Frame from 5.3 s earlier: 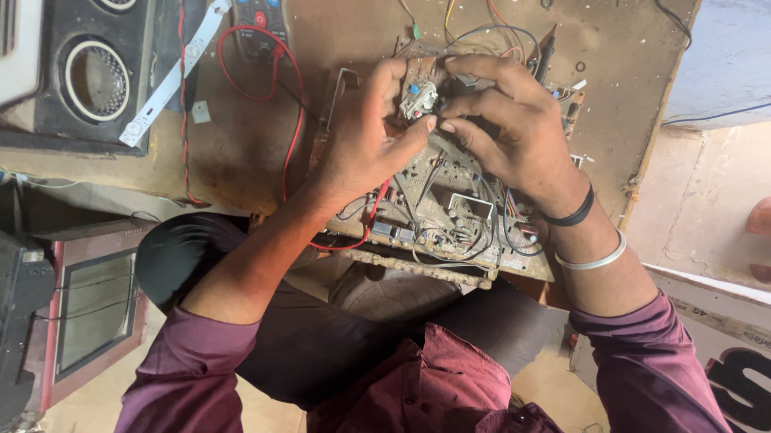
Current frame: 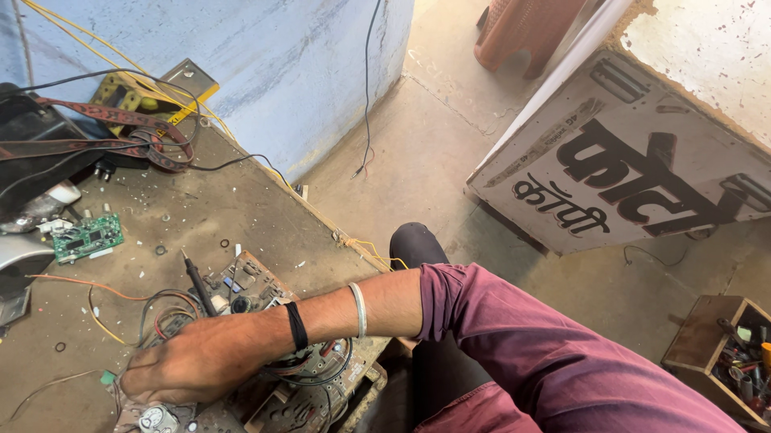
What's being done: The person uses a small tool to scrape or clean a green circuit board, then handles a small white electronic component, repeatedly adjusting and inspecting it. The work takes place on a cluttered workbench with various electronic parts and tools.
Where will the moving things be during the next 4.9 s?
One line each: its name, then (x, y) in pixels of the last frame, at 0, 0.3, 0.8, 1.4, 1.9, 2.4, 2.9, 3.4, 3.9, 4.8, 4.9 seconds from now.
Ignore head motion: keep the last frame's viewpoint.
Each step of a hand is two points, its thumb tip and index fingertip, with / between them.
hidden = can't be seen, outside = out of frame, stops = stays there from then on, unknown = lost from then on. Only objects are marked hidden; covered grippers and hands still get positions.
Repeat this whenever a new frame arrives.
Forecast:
small brown circuit board with white socket: (151, 414) (148, 412) (118, 420) (114, 428) (116, 427) outside outside outside outside (148, 413) (147, 410)
left hand: (179, 410)/(115, 398) (187, 410)/(114, 395) (171, 417)/(79, 409) (165, 421)/(68, 423) (163, 420)/(69, 421) (151, 420)/(67, 428) (143, 420)/(79, 426) (157, 414)/(100, 424) (155, 425)/(132, 427) (184, 402)/(155, 408) (183, 399)/(157, 407)
right hand: (155, 406)/(140, 394) (169, 396)/(139, 386) (129, 406)/(118, 399) (144, 405)/(134, 402) (142, 404)/(132, 401) (148, 417)/(124, 401) (158, 421)/(106, 421) (157, 418)/(116, 415) (148, 422)/(129, 422) (166, 410)/(145, 411) (169, 408)/(147, 409)

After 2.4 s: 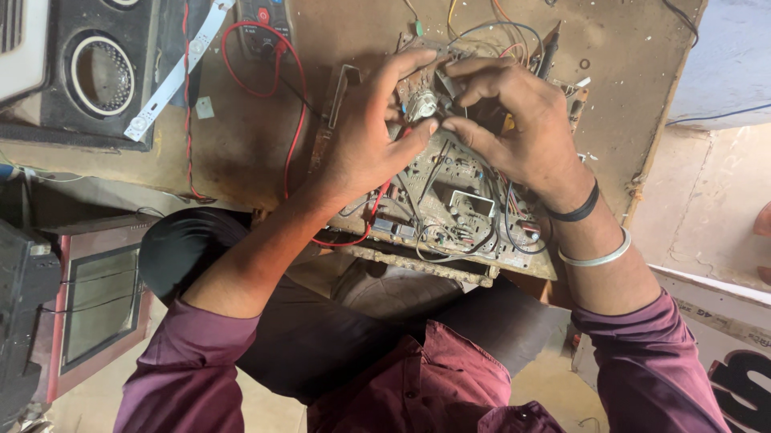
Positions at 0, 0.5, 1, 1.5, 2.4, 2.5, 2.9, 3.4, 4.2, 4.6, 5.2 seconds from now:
small brown circuit board with white socket: (420, 96) (417, 100) (418, 106) (412, 117) (428, 116) (430, 114) (425, 120) (427, 125) (427, 122) (432, 124) (451, 93)
left hand: (434, 127)/(430, 54) (428, 118)/(427, 63) (434, 127)/(426, 81) (425, 131)/(420, 111) (435, 143)/(426, 119) (436, 139)/(426, 120) (410, 128)/(427, 91) (416, 114)/(428, 82) (425, 133)/(427, 84) (431, 136)/(432, 89) (423, 124)/(421, 89)
right hand: (444, 125)/(466, 97) (442, 137)/(442, 90) (444, 133)/(444, 94) (443, 128)/(443, 111) (445, 137)/(442, 117) (447, 138)/(444, 118) (460, 109)/(465, 96) (454, 112)/(461, 98) (451, 125)/(452, 109) (454, 126)/(458, 106) (484, 107)/(483, 88)

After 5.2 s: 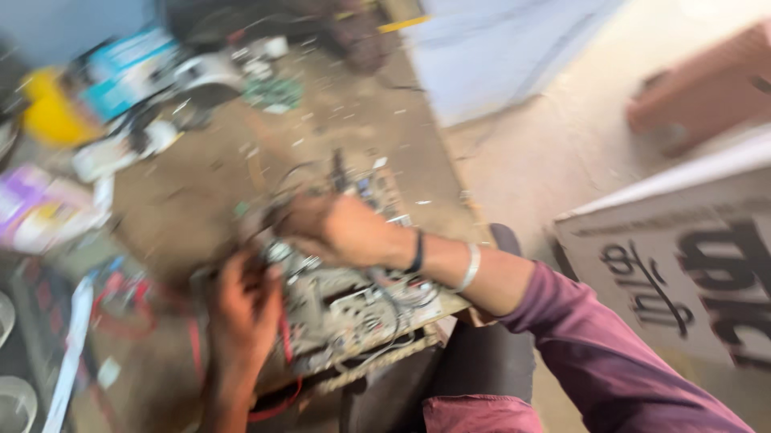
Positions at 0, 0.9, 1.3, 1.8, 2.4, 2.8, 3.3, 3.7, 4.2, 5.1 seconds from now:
small brown circuit board with white socket: (272, 244) (240, 251) (242, 245) (237, 253) (251, 255) (256, 249) (266, 244) (267, 246) stops
left hand: (275, 272)/(260, 249) (262, 279)/(233, 250) (239, 279)/(215, 253) (224, 281)/(192, 250) (248, 281)/(237, 252) (260, 272)/(248, 264) (277, 263)/(274, 242) (277, 259)/(279, 249) (274, 259)/(274, 259) (280, 268)/(272, 248)
right hand: (291, 243)/(282, 233) (287, 271)/(262, 261) (294, 274)/(278, 257) (284, 284)/(281, 270) (290, 271)/(282, 263) (294, 262)/(287, 249) (289, 248)/(286, 237) stops

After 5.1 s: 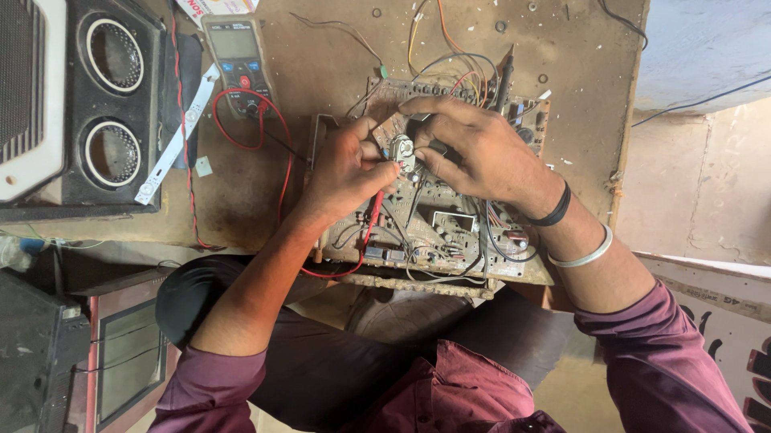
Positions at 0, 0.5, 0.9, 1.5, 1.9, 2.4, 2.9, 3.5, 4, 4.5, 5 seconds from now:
small brown circuit board with white socket: (398, 142) (397, 144) (397, 144) (394, 143) (394, 142) (391, 131) (389, 126) (387, 121) (391, 122) (400, 124) (403, 111)
left hand: (395, 165)/(396, 142) (396, 165)/(395, 143) (396, 165)/(395, 141) (395, 166)/(395, 139) (395, 166)/(397, 127) (395, 164)/(387, 126) (387, 159)/(383, 126) (389, 152)/(383, 101) (395, 154)/(382, 131) (392, 155)/(381, 131) (397, 146)/(389, 110)
right hand: (424, 155)/(427, 142) (423, 155)/(425, 144) (424, 154)/(426, 143) (421, 155)/(422, 142) (419, 154)/(418, 140) (414, 161)/(421, 148) (419, 170)/(416, 160) (422, 165)/(416, 154) (417, 162)/(416, 149) (415, 158)/(429, 115) (426, 153)/(428, 128)

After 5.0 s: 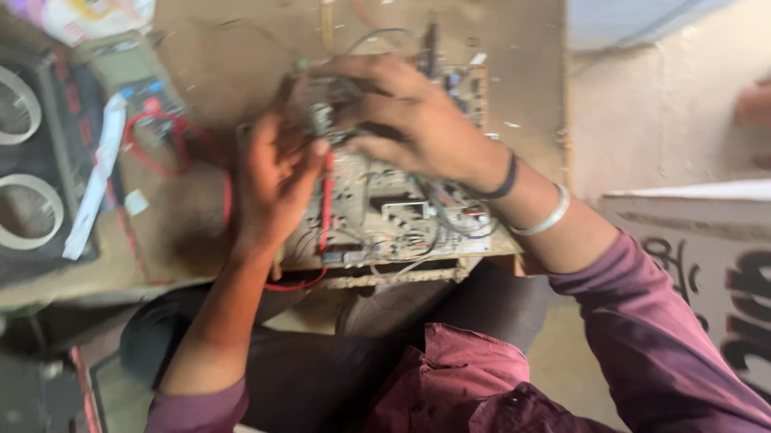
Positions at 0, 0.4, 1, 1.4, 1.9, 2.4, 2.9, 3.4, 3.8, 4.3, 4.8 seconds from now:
small brown circuit board with white socket: (316, 111) (311, 120) (308, 124) (308, 126) (309, 130) (307, 131) (306, 127) (305, 119) (307, 120) stops
left hand: (320, 147)/(306, 111) (324, 150)/(309, 127) (315, 153)/(304, 127) (325, 164)/(303, 117) (328, 165)/(302, 116) (328, 166)/(300, 117) (323, 162)/(300, 120) (323, 156)/(304, 122) (323, 156)/(304, 119) (325, 156)/(305, 119) (327, 158)/(311, 124)
right hand: (347, 150)/(342, 124) (344, 153)/(340, 135) (343, 152)/(344, 140) (345, 160)/(337, 146) (345, 168)/(342, 153) (346, 169)/(340, 152) (343, 163)/(346, 148) (344, 162)/(338, 147) (342, 145)/(340, 137) stops

